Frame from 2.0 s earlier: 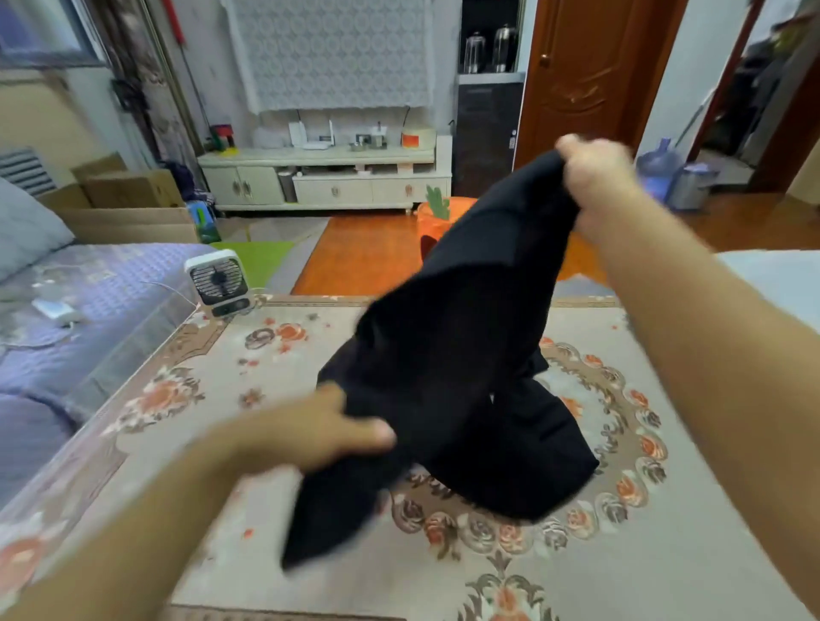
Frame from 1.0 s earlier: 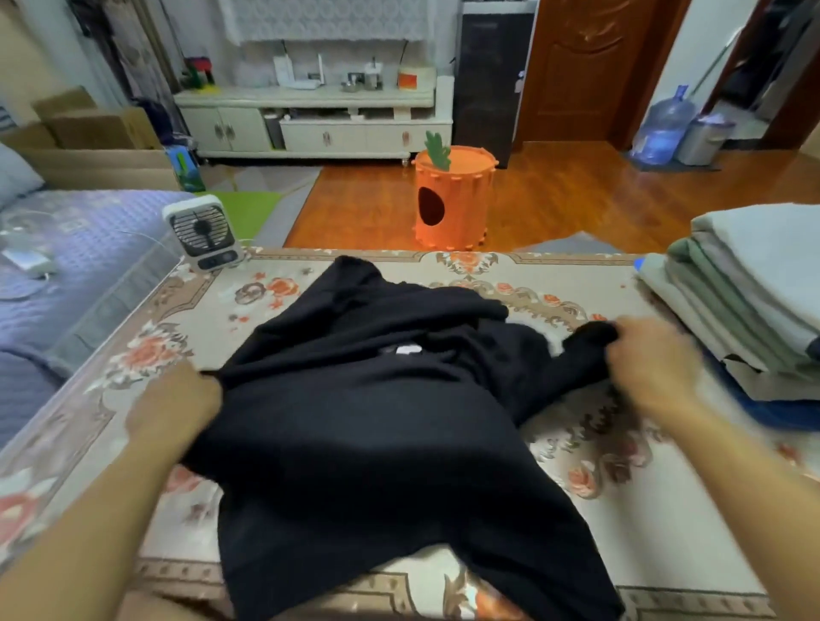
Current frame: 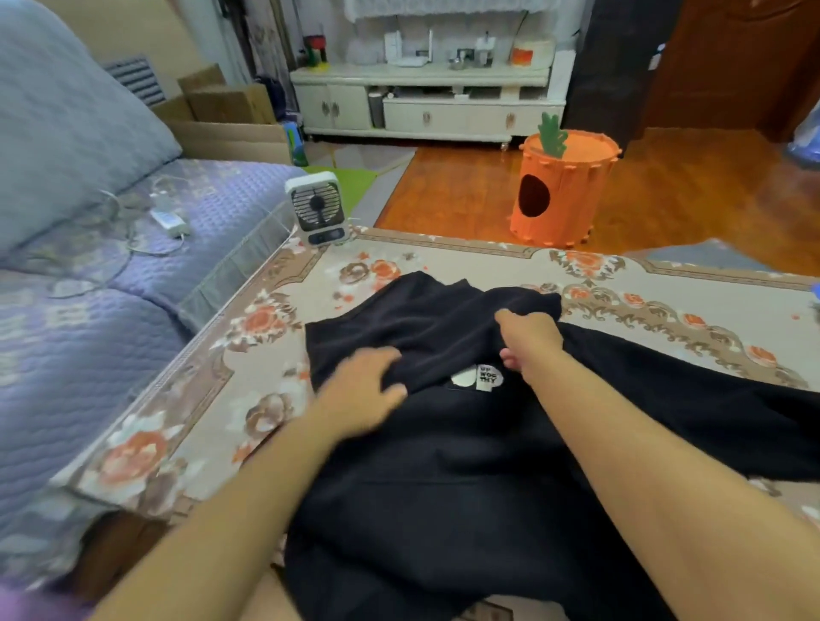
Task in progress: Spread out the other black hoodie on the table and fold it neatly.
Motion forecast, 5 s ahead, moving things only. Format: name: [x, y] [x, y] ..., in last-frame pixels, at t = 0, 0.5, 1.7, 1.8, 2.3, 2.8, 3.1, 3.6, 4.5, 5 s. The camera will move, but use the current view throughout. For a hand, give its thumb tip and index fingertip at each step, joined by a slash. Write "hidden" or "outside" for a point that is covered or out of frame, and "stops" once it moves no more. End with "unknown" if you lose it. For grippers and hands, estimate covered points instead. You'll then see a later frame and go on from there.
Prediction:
black hoodie: [461, 442] [426, 443] [429, 433] [424, 459] [443, 464] [454, 470] [459, 390] [481, 368] [485, 377] [486, 379]
left hand: [395, 374]/[391, 352] [244, 317]/[247, 303] [312, 382]/[293, 352] [284, 382]/[267, 354] [356, 394]/[350, 385] [357, 410]/[359, 411] [397, 239]/[406, 255] [470, 364]/[458, 330] [448, 429]/[446, 426] [447, 432]/[445, 427]
right hand: [503, 315]/[515, 327] [370, 234]/[374, 218] [441, 294]/[424, 280] [451, 394]/[428, 380] [436, 312]/[458, 274] [474, 368]/[481, 359] [577, 177]/[576, 160] [555, 335]/[558, 303] [762, 399]/[760, 371] outside

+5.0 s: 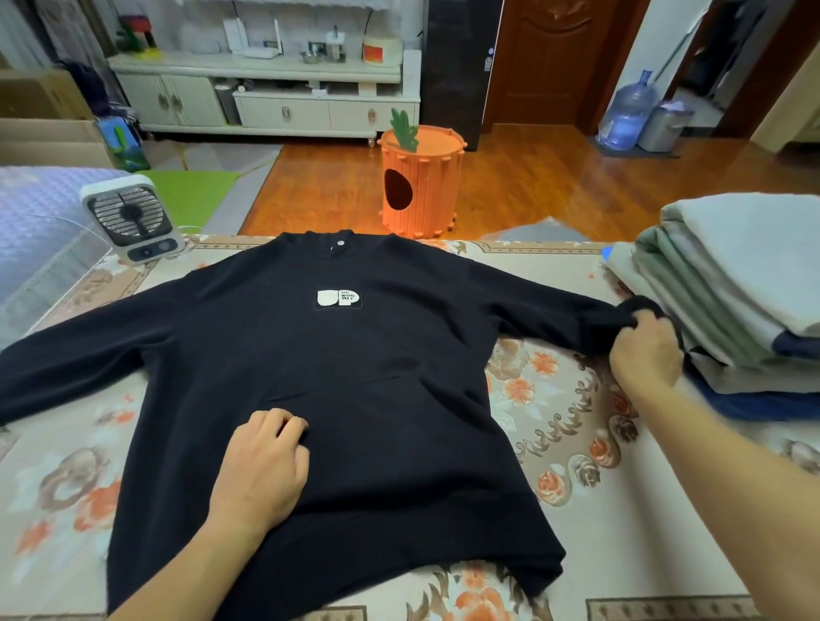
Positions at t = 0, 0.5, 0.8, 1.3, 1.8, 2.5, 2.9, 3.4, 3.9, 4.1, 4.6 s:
black hoodie: [333, 378] [329, 378] [328, 379] [324, 379] [327, 384] [332, 411] [321, 432] [325, 467] [322, 475] [325, 470] [316, 506]
left hand: [293, 442]/[297, 437] [294, 444]/[297, 438] [293, 443]/[296, 437] [416, 421]/[415, 403] [496, 521]/[498, 483] outside/[399, 533] outside/[163, 595] outside/[61, 594] outside outside outside
right hand: [636, 339]/[636, 324] [544, 368]/[526, 353] [437, 387]/[421, 338] [769, 199]/[755, 219] [791, 189]/[796, 185] [522, 459]/[526, 463] [506, 481]/[480, 503] [596, 466]/[584, 460] [593, 571]/[587, 591] [532, 588]/[529, 553] [536, 608]/[506, 578]

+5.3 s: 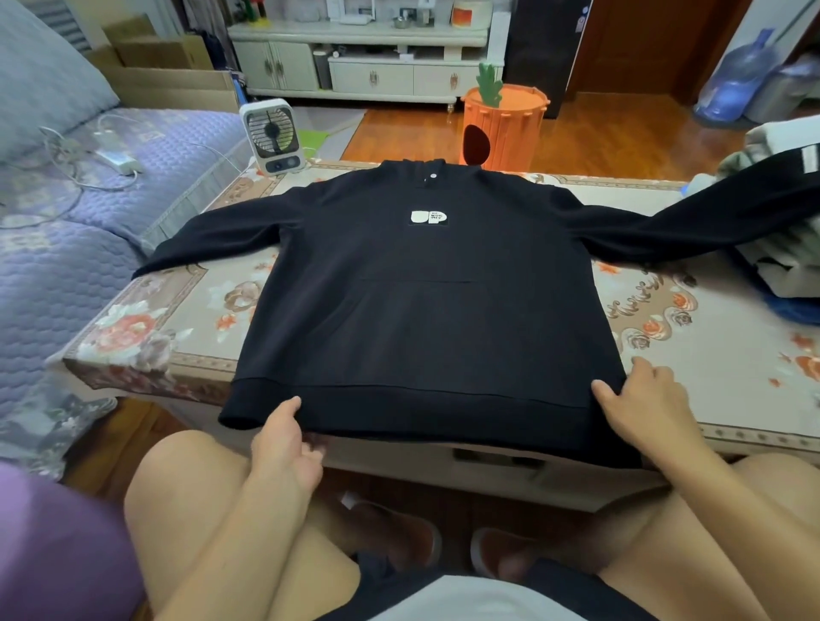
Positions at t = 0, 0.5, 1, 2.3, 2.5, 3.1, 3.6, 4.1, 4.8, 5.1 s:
black hoodie: [429, 288] [429, 274] [431, 278] [433, 286] [443, 285] [428, 293] [418, 288] [419, 290] [461, 261] [475, 251]
left hand: [306, 394]/[301, 396] [261, 355]/[258, 336] [292, 365]/[283, 317] [377, 421]/[386, 408] [395, 422]/[409, 410] [320, 268]/[312, 248] [277, 251]/[279, 249] [494, 257]/[490, 234] [608, 242]/[591, 234] [606, 249]/[615, 235]
right hand: [599, 382]/[628, 370] [571, 342]/[569, 332] [579, 375]/[577, 344] [586, 329]/[597, 313] [633, 334]/[622, 294] [446, 266]/[446, 243] [372, 249]/[383, 230] [564, 238]/[556, 230] outside outside

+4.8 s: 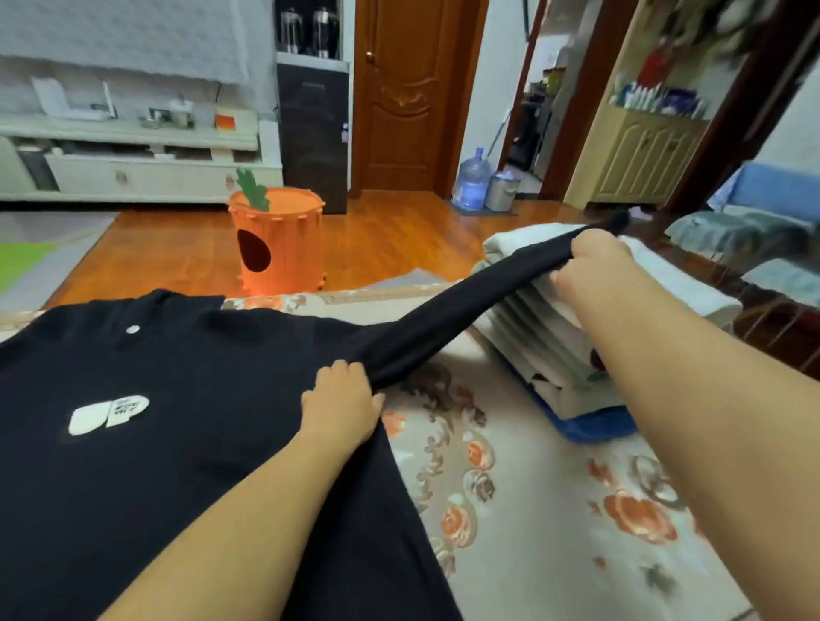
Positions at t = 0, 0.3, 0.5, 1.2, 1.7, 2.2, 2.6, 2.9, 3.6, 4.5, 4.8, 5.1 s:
black hoodie: [141, 499] [169, 471] [144, 494] [128, 499] [126, 484] [105, 495] [93, 535] [85, 545] [65, 549] [95, 505] [121, 517] [136, 509]
left hand: [379, 392]/[359, 382] [381, 399]/[389, 373] [393, 415]/[382, 375] outside outside outside outside outside/[3, 403] outside/[3, 403] outside [2, 427]/[21, 360] [34, 345]/[11, 344]
right hand: [586, 249]/[593, 259] [633, 253]/[636, 271] [533, 261]/[554, 218] [162, 289]/[173, 290] [153, 292]/[160, 292] [253, 378]/[240, 360] [195, 341]/[208, 363] [152, 345]/[168, 355] [159, 388]/[147, 350] [205, 289]/[182, 274] [220, 377]/[192, 351] [182, 324]/[201, 299]

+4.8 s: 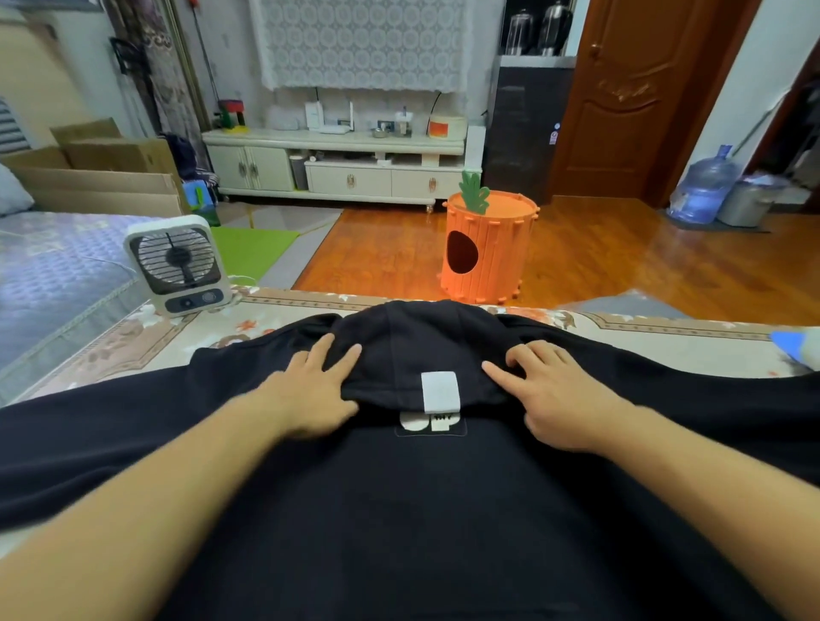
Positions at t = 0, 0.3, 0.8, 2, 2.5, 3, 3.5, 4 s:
black hoodie: [429, 525] [432, 517] [433, 554] [430, 551] [432, 553] [426, 547] [426, 551] [427, 556]
left hand: [344, 403]/[355, 343] [363, 331]/[341, 325] [306, 428]/[351, 375] [331, 354]/[340, 398] [304, 344]/[330, 359] [338, 346]/[329, 368] [347, 372]/[330, 347] [439, 397]/[426, 378]
right hand: [523, 401]/[489, 363] [486, 333]/[494, 307] [583, 422]/[528, 383] [507, 378]/[508, 375] [505, 364]/[509, 373] [519, 353]/[518, 371] [515, 371]/[533, 327] [460, 355]/[459, 330]

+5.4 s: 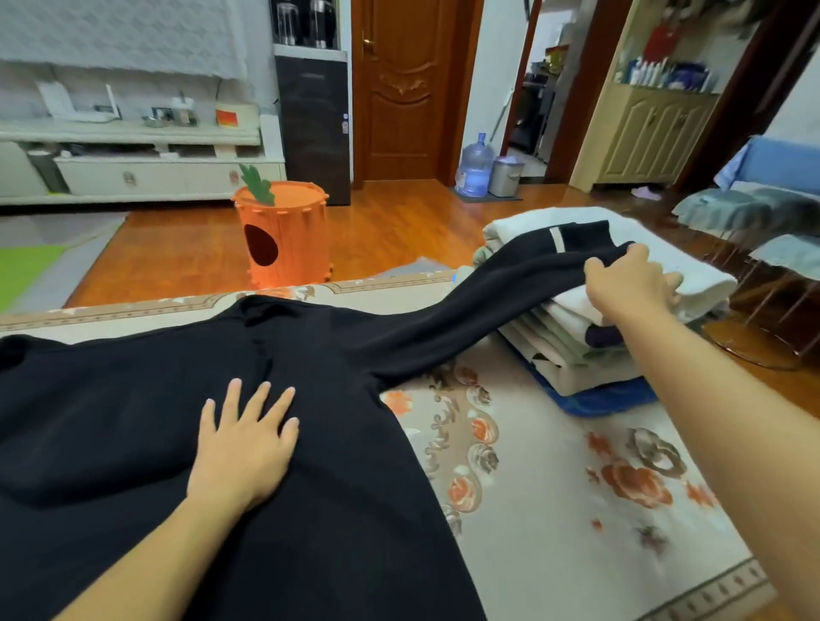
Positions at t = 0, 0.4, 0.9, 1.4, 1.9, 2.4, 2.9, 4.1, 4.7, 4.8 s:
black hoodie: [167, 506] [156, 496] [171, 485] [138, 514] [127, 520] [149, 519] [156, 519] [61, 544] [50, 521] [61, 520]
left hand: [289, 416]/[286, 379] [291, 414]/[287, 378] [323, 393]/[308, 366] [294, 112]/[309, 138] outside outside [124, 447]/[140, 403] outside outside outside
right hand: [599, 265]/[629, 255] [587, 250]/[637, 246] [534, 136]/[519, 137] [378, 166]/[373, 156] [254, 355]/[243, 310] [360, 373]/[349, 361] [300, 349]/[300, 319] outside outside outside

